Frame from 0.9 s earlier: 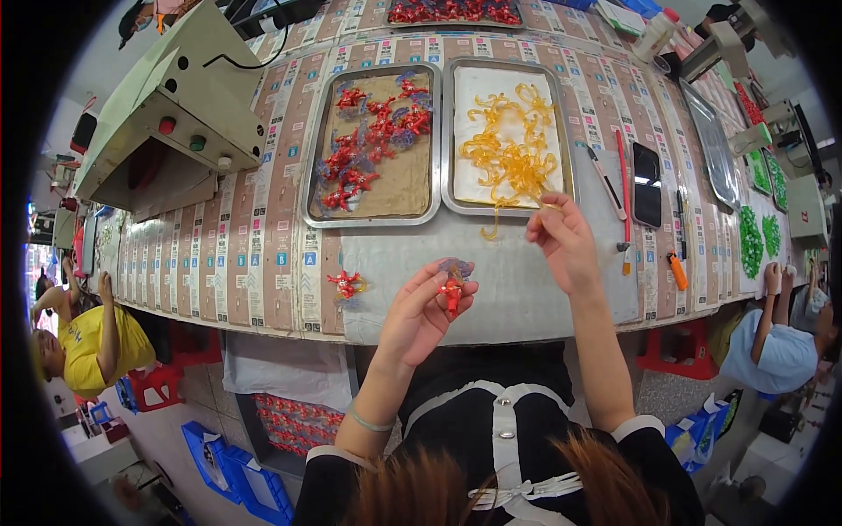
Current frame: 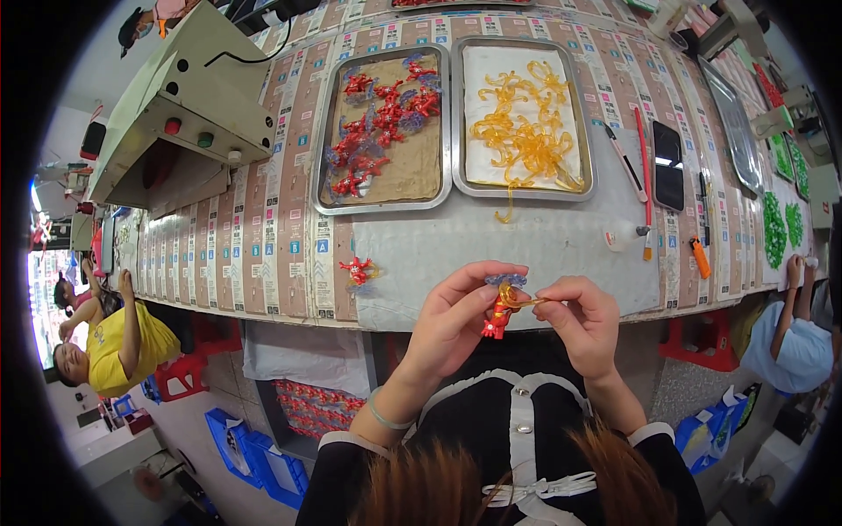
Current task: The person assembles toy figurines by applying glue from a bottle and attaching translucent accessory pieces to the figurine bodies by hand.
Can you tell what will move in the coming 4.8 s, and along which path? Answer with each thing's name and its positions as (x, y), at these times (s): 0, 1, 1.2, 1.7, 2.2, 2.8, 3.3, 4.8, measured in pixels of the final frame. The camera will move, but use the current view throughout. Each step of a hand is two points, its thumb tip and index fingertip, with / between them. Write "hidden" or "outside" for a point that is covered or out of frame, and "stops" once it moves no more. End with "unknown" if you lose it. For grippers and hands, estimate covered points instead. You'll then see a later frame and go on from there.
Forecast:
translucent yellow ribbon accessory: (514, 300) (505, 317) (506, 316) (506, 319) (505, 309) (504, 308) (509, 299) (516, 289)
left hand: (490, 290)/(509, 267) (475, 290)/(519, 273) (474, 291)/(516, 276) (491, 331)/(503, 290) (499, 320)/(506, 278) (500, 327)/(507, 284) (480, 299)/(505, 267) (495, 277)/(519, 260)
right hand: (542, 306)/(541, 298) (529, 328)/(535, 316) (529, 325)/(538, 314) (522, 325)/(535, 320) (516, 322)/(529, 320) (518, 319)/(530, 312) (528, 319)/(537, 310) (524, 317)/(532, 295)

